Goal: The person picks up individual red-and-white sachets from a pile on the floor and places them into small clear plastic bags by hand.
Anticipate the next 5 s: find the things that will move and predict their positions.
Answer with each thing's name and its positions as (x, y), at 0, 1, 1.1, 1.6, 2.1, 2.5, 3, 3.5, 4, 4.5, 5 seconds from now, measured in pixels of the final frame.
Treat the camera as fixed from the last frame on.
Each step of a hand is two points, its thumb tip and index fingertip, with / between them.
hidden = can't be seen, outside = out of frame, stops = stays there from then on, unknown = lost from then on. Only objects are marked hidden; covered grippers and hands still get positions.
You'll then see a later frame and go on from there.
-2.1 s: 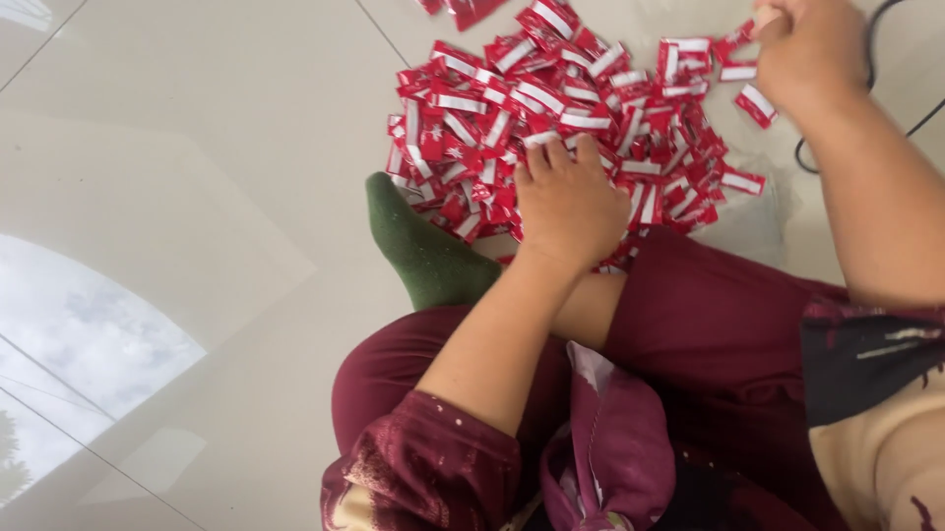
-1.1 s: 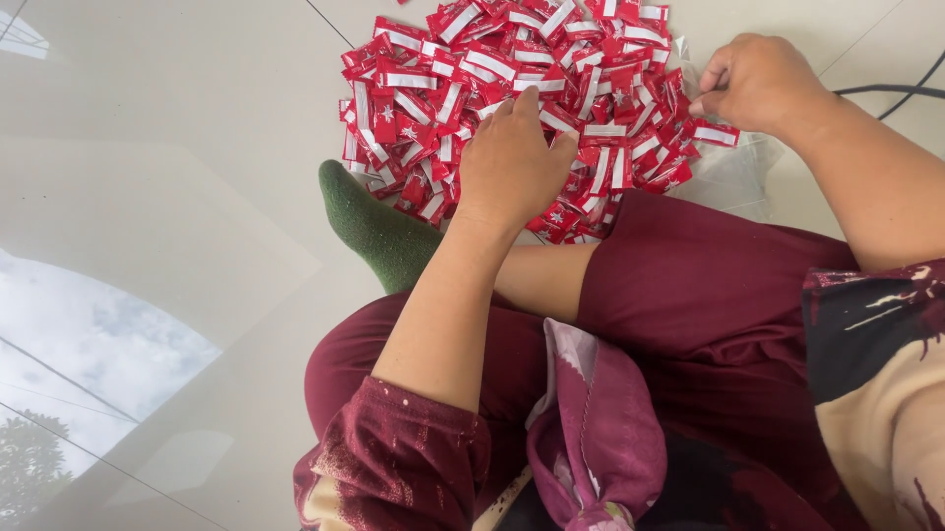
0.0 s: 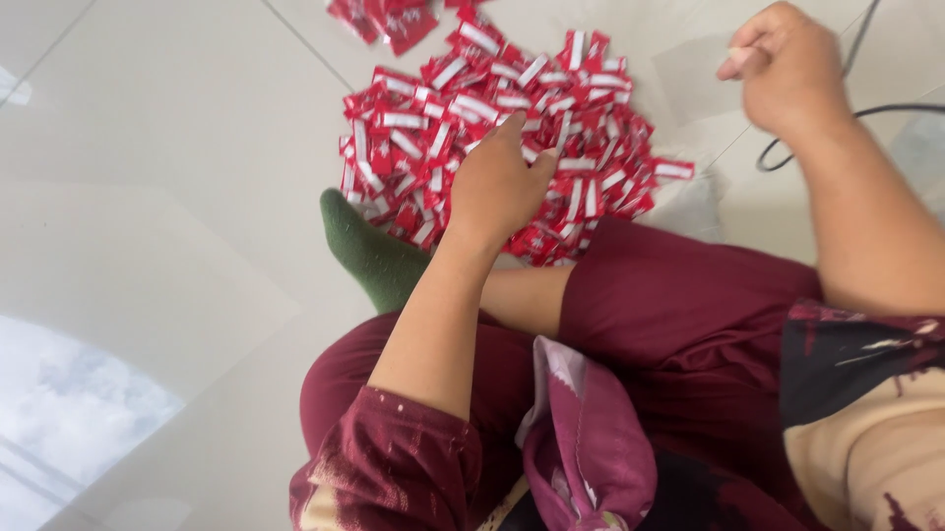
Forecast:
small clear plastic bag: (697, 77) (501, 105) (493, 104) (535, 158) (516, 169) (537, 161) (547, 168) (559, 176) (569, 185) (554, 183) (543, 172)
left hand: (553, 154)/(519, 117) (452, 123)/(451, 105) (443, 122)/(441, 101) (485, 131)/(457, 106) (487, 118)/(490, 126) (485, 109)/(494, 113) (506, 119)/(508, 129) (511, 122)/(518, 125) (502, 125)/(512, 126) (505, 119)/(511, 109) (512, 107)/(514, 103)
right hand: (738, 62)/(726, 61) (548, 102)/(542, 87) (541, 107)/(536, 97) (548, 102)/(537, 98) (516, 117)/(517, 122) (541, 98)/(544, 107) (560, 98)/(561, 91) (587, 97)/(571, 94) (625, 77)/(604, 112) (568, 114)/(590, 106) (537, 107)/(546, 103)

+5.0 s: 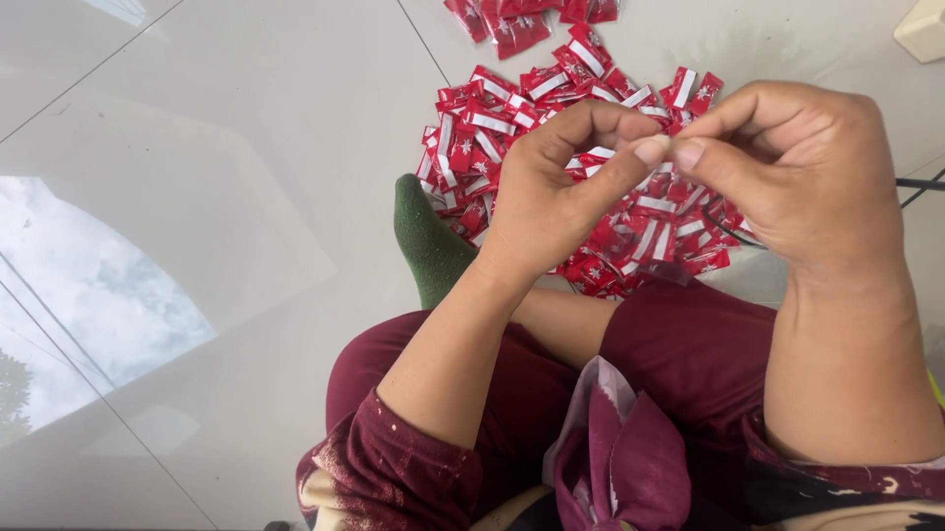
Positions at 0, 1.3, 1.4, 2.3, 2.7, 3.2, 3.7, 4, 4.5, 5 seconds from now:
small clear plastic bag: (659, 214) (627, 222) (630, 214) (632, 218) (643, 217) (635, 212) (636, 215) (636, 211) (637, 205) (625, 214)
left hand: (653, 143)/(653, 139) (632, 151)/(629, 158) (633, 149)/(631, 154) (632, 154)/(634, 157) (638, 163)/(640, 165) (632, 157)/(631, 161) (636, 159)/(637, 152) (630, 145)/(633, 150) (627, 141)/(632, 149) (624, 141)/(623, 149)
right hand: (667, 144)/(678, 142) (639, 168)/(660, 171) (644, 165)/(648, 158) (644, 163)/(663, 167) (662, 133)/(672, 144) (657, 140)/(662, 119) (662, 132)/(669, 142) (657, 139)/(663, 155) (660, 132)/(669, 138) (650, 149)/(649, 143)

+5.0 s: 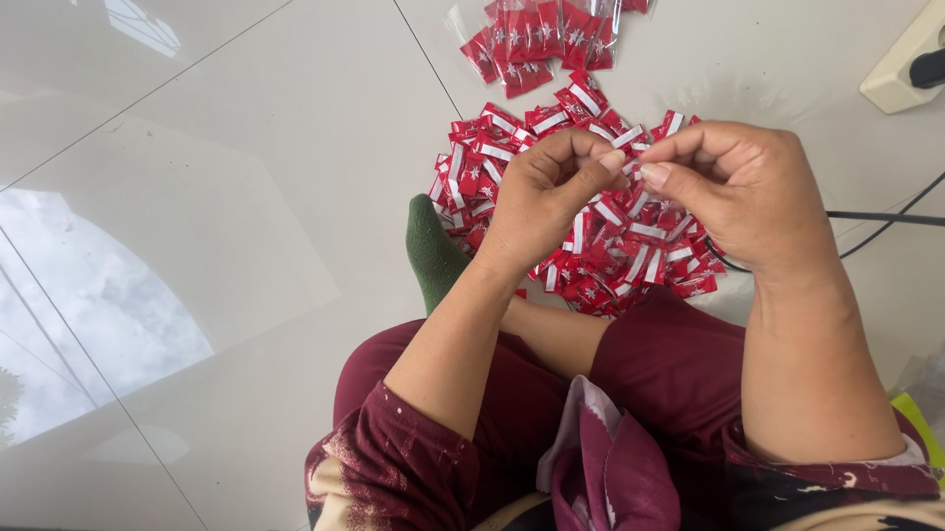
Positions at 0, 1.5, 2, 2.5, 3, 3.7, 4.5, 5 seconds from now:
left hand: (619, 159)/(618, 167) (622, 170)/(633, 180) (626, 174)/(632, 185) (632, 180)/(624, 190) (628, 169)/(627, 176) (623, 166)/(626, 168) (614, 167)/(616, 173) (612, 160)/(615, 172)
right hand: (642, 168)/(642, 163) (643, 164)/(656, 171) (642, 167)/(651, 172) (639, 169)/(647, 172) (640, 171)/(641, 164) (637, 168)/(636, 161) (629, 174)/(632, 179) (628, 169)/(642, 190)

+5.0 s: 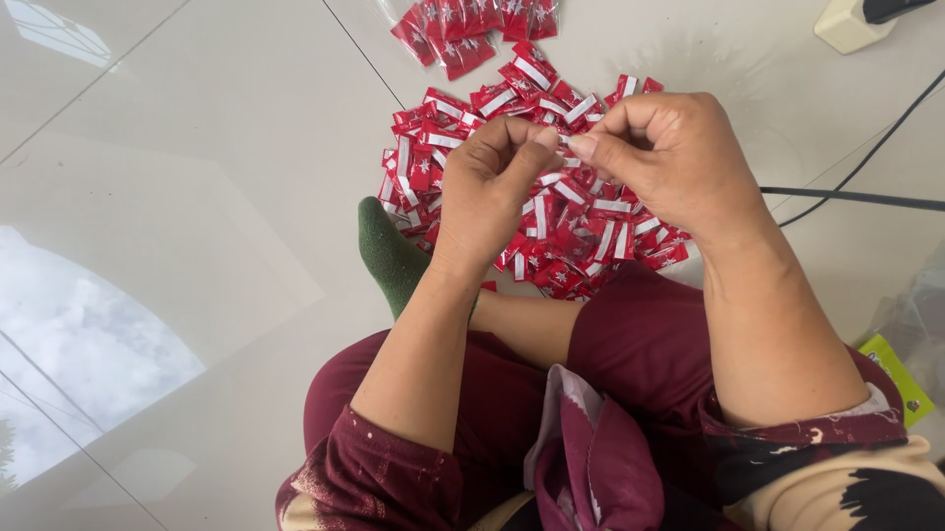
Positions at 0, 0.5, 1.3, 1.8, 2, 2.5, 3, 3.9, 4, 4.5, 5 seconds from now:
small clear plastic bag: (576, 201) (571, 207) (572, 224) (566, 205) (575, 206) (570, 201) (578, 202) (573, 200) (577, 201) (578, 211) (577, 187)
right hand: (571, 143)/(588, 164) (568, 144)/(598, 161) (563, 149)/(595, 167) (566, 150)/(573, 155) (568, 145)/(596, 166) (566, 143)/(589, 156) (568, 150)/(579, 155) (571, 148)/(572, 145) (572, 147)/(571, 145) (577, 146)/(577, 144) (579, 132)/(576, 129)

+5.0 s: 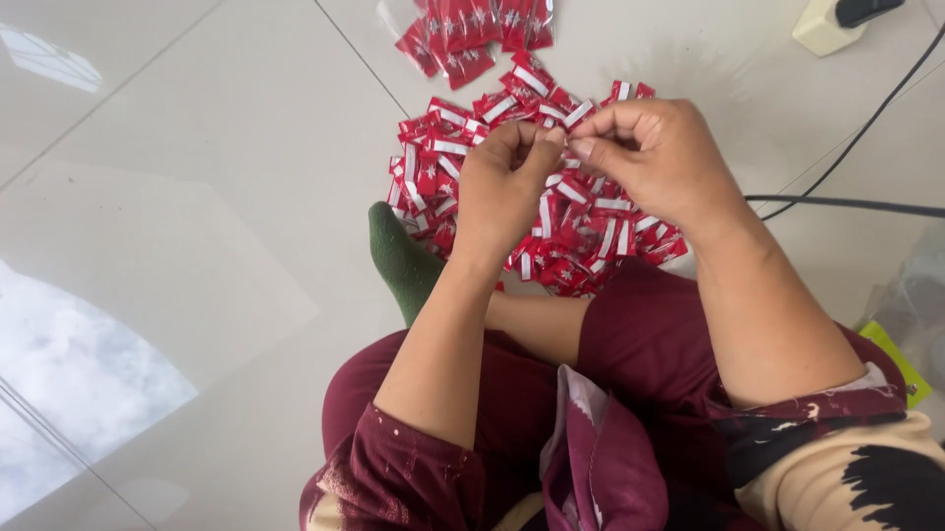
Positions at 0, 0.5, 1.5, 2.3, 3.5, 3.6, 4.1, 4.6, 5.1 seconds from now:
small clear plastic bag: (571, 199) (568, 206) (560, 203) (560, 203) (571, 208) (566, 208) (548, 201) (501, 154) (514, 145)
left hand: (557, 142)/(558, 153) (552, 134)/(557, 148) (546, 135)/(550, 145) (545, 132)/(548, 139) (551, 153)/(550, 149) (550, 153)/(550, 153) (538, 155)/(539, 164) (458, 125)/(471, 135) (457, 132)/(469, 138)
right hand: (572, 148)/(568, 145) (564, 151)/(583, 161) (565, 142)/(596, 164) (568, 139)/(579, 157) (557, 135)/(568, 148) (557, 136)/(566, 153) (546, 144)/(555, 169) (530, 189)/(538, 190) (554, 142)/(552, 159)

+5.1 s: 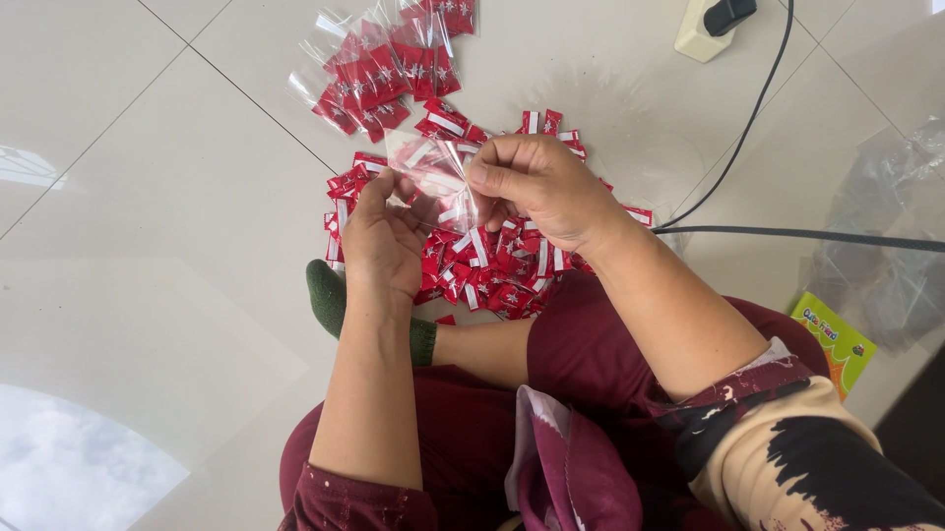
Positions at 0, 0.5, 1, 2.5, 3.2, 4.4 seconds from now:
small clear plastic bag: (436, 180) (475, 235) (462, 234) (458, 172) (461, 149) (464, 221)
left hand: (384, 175)/(397, 179) (460, 192)/(462, 201) (439, 175)/(443, 189) (423, 171)/(423, 186) (413, 167)/(420, 173) (427, 177)/(397, 151)
right hand: (466, 173)/(469, 188) (467, 182)/(454, 171) (462, 187)/(458, 179) (494, 135)/(488, 130) (497, 125)/(497, 129) (481, 187)/(470, 187)

